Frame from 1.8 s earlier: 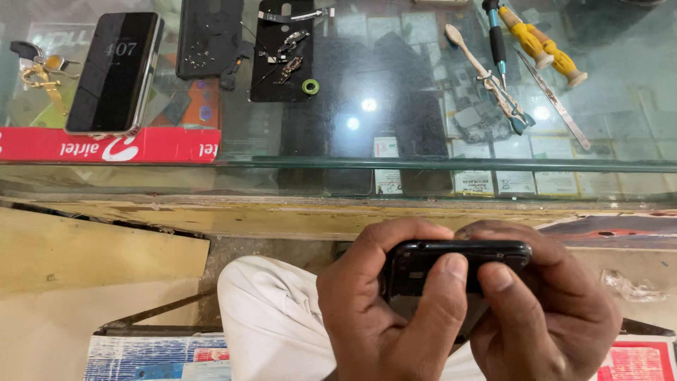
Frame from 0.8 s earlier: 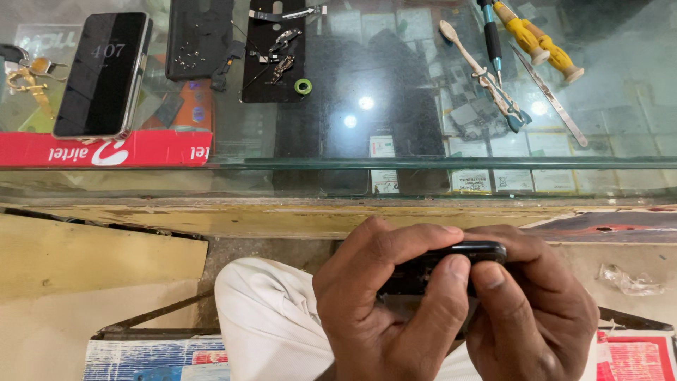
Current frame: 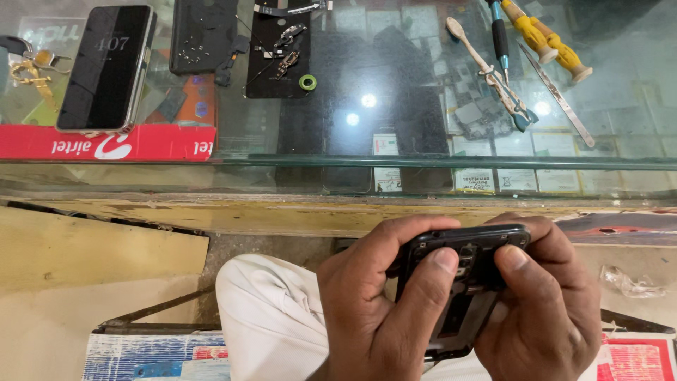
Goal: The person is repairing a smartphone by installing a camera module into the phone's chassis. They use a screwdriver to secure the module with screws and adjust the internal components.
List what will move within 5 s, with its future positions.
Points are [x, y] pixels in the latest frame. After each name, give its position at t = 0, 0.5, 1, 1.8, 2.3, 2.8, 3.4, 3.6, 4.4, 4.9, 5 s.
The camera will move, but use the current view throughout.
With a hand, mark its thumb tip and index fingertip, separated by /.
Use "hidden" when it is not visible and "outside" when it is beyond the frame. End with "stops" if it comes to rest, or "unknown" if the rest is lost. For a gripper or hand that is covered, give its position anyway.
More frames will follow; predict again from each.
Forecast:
open black smartphone chassis: [463, 288] [469, 275] [464, 272] [450, 274] [444, 278] [427, 273] [434, 271] [425, 270] [450, 259] [443, 263] [439, 262]
black motherboard cover plate: [465, 262] [474, 246] [467, 245] [454, 241] [449, 244] [427, 233] [434, 220] [424, 215] [463, 210] [456, 213] [453, 209]
left hand: [445, 251]/[452, 228] [431, 238]/[446, 211] [422, 230]/[439, 219] [427, 215]/[433, 220] [420, 220]/[426, 224] [398, 207]/[408, 212] [426, 240]/[411, 187] [417, 232]/[400, 180] [426, 242]/[426, 186] [415, 236]/[423, 216] [414, 236]/[422, 216]
right hand: [521, 254]/[504, 235] [519, 234]/[510, 227] [508, 235]/[497, 221] [508, 234]/[483, 209] [494, 246]/[469, 213] [472, 250]/[457, 216] [477, 242]/[462, 208] [476, 246]/[456, 206] [484, 234]/[465, 206] [477, 243]/[465, 210] [490, 238]/[469, 208]

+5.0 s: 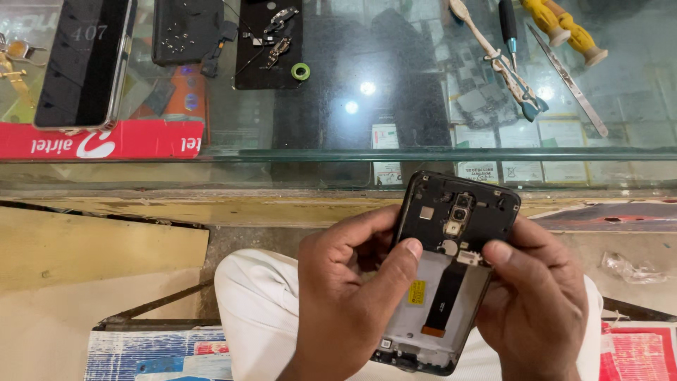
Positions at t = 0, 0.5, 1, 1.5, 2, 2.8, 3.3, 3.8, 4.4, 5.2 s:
open black smartphone chassis: [442, 272] [437, 285] [430, 286] [442, 291] [433, 289] [442, 296] [425, 300] [423, 297] [421, 293] [409, 292]
black motherboard cover plate: [457, 216] [446, 227] [437, 230] [433, 227] [422, 221] [426, 241] [421, 249] [415, 250] [416, 258] [401, 268]
left hand: [416, 247]/[424, 225] [426, 244]/[431, 230] [428, 237]/[426, 234] [414, 248]/[408, 185] [394, 233]/[397, 181] [404, 251]/[399, 196] [442, 285]/[401, 209] [434, 275]/[386, 212] [437, 278]/[388, 224] [425, 279]/[370, 234]
right hand: [496, 246]/[473, 213] [466, 261]/[456, 225] [458, 262]/[445, 225] [484, 245]/[446, 217] [495, 227]/[448, 211] [444, 303]/[470, 259] [461, 267]/[484, 274] [495, 293]/[469, 252] [479, 285]/[472, 268] [460, 285]/[463, 266]

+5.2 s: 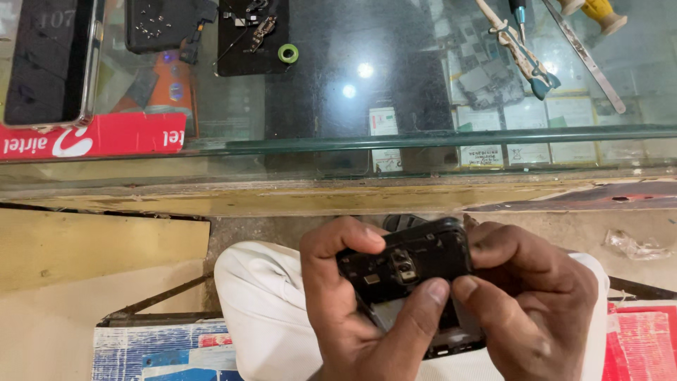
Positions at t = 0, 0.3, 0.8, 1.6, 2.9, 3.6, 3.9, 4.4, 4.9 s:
open black smartphone chassis: [415, 290] [418, 264] [425, 261] [436, 257] [440, 256] [433, 259] [434, 256] [432, 243] [437, 262]
black motherboard cover plate: [405, 265] [391, 239] [383, 245] [380, 249] [384, 251] [384, 251] [388, 235] [390, 223] [394, 242]
left hand: [433, 277]/[372, 231] [423, 251]/[358, 216] [412, 214]/[419, 200] [411, 225]/[412, 216] [420, 240]/[403, 229] [423, 234]/[420, 212] [427, 219]/[419, 208] [417, 224]/[417, 198] [412, 219]/[416, 208]
right hand: [468, 279]/[470, 259] [450, 243]/[451, 223] [457, 234]/[457, 211] [436, 237]/[448, 216] [457, 251]/[438, 226] [453, 239]/[450, 213] [449, 235]/[451, 205] [449, 230]/[445, 202] [452, 241]/[451, 201]

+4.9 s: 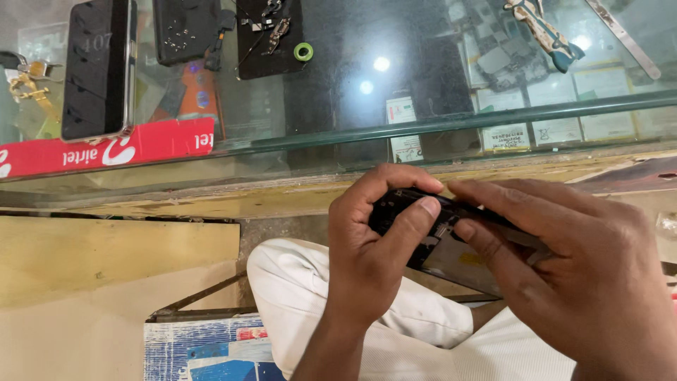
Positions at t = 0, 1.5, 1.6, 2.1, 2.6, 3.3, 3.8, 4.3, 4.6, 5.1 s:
open black smartphone chassis: [457, 243] [577, 294] [582, 298] [562, 284] [565, 269] [532, 291] [538, 304] [530, 299] [521, 292] [507, 312]
black motherboard cover plate: [413, 226] [483, 299] [479, 300] [472, 309] [472, 305] [474, 294] [469, 299] [470, 288] [468, 277] [500, 292]
left hand: [429, 202]/[433, 191] [397, 262]/[484, 260] [391, 273]/[486, 257] [452, 325]/[497, 252] [456, 291]/[505, 236] [458, 262]/[495, 233] [484, 280]/[486, 250] [482, 277]/[478, 238] [470, 260]/[470, 234] [496, 312]/[510, 269]
right hand: [471, 222]/[467, 183] [536, 288]/[552, 259] [531, 291]/[546, 261] [520, 280]/[538, 253] [518, 286]/[540, 261] [516, 271]/[582, 209] [525, 266]/[560, 237] [542, 261]/[574, 240] [524, 248]/[556, 226] [538, 291]/[542, 257]

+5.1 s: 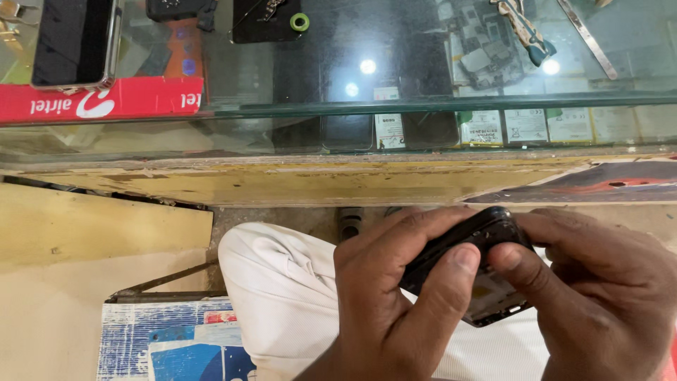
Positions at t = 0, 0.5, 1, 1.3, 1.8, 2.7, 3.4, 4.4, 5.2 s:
open black smartphone chassis: [471, 269] [473, 263] [476, 258] [474, 250] [450, 216] [444, 231] [421, 87] [387, 32] [387, 32]
black motherboard cover plate: [465, 252] [467, 252] [474, 231] [479, 228] [455, 172] [452, 185] [413, 19] outside outside
left hand: [462, 253]/[476, 221] [466, 250]/[483, 209] [457, 234]/[463, 204] [454, 223]/[454, 211] [413, 183]/[414, 162] [416, 172]/[428, 175] [390, 24]/[378, 61] outside outside
right hand: [497, 258]/[503, 229] [515, 247]/[506, 221] [513, 236]/[505, 211] [522, 224]/[513, 207] [482, 197]/[477, 170] [484, 218]/[478, 175] [439, 132]/[467, 64] [439, 62]/[424, 21] [442, 50]/[422, 6]

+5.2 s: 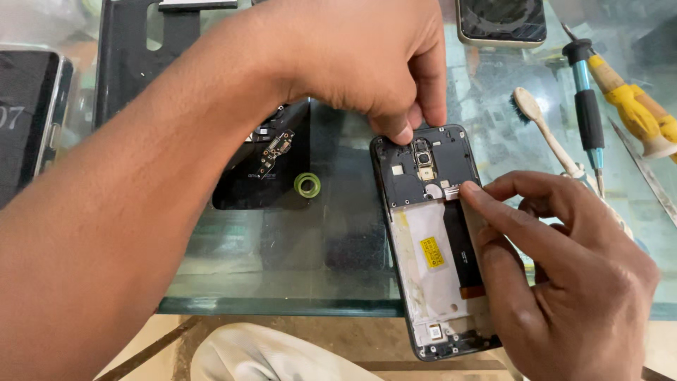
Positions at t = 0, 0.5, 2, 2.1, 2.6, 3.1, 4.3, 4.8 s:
left hand: [395, 136]/[427, 116] [388, 128]/[456, 125] [393, 182]/[438, 121] [381, 164]/[402, 126] [382, 169]/[449, 126] [382, 138]/[450, 121] [410, 108]/[412, 111] [413, 118]/[416, 108]
right hand: [500, 237]/[476, 183] [496, 233]/[474, 183] [463, 237]/[449, 191] [461, 234]/[448, 188] [457, 235]/[450, 189] [454, 235]/[449, 188] [454, 233]/[446, 183] [449, 232]/[443, 184]

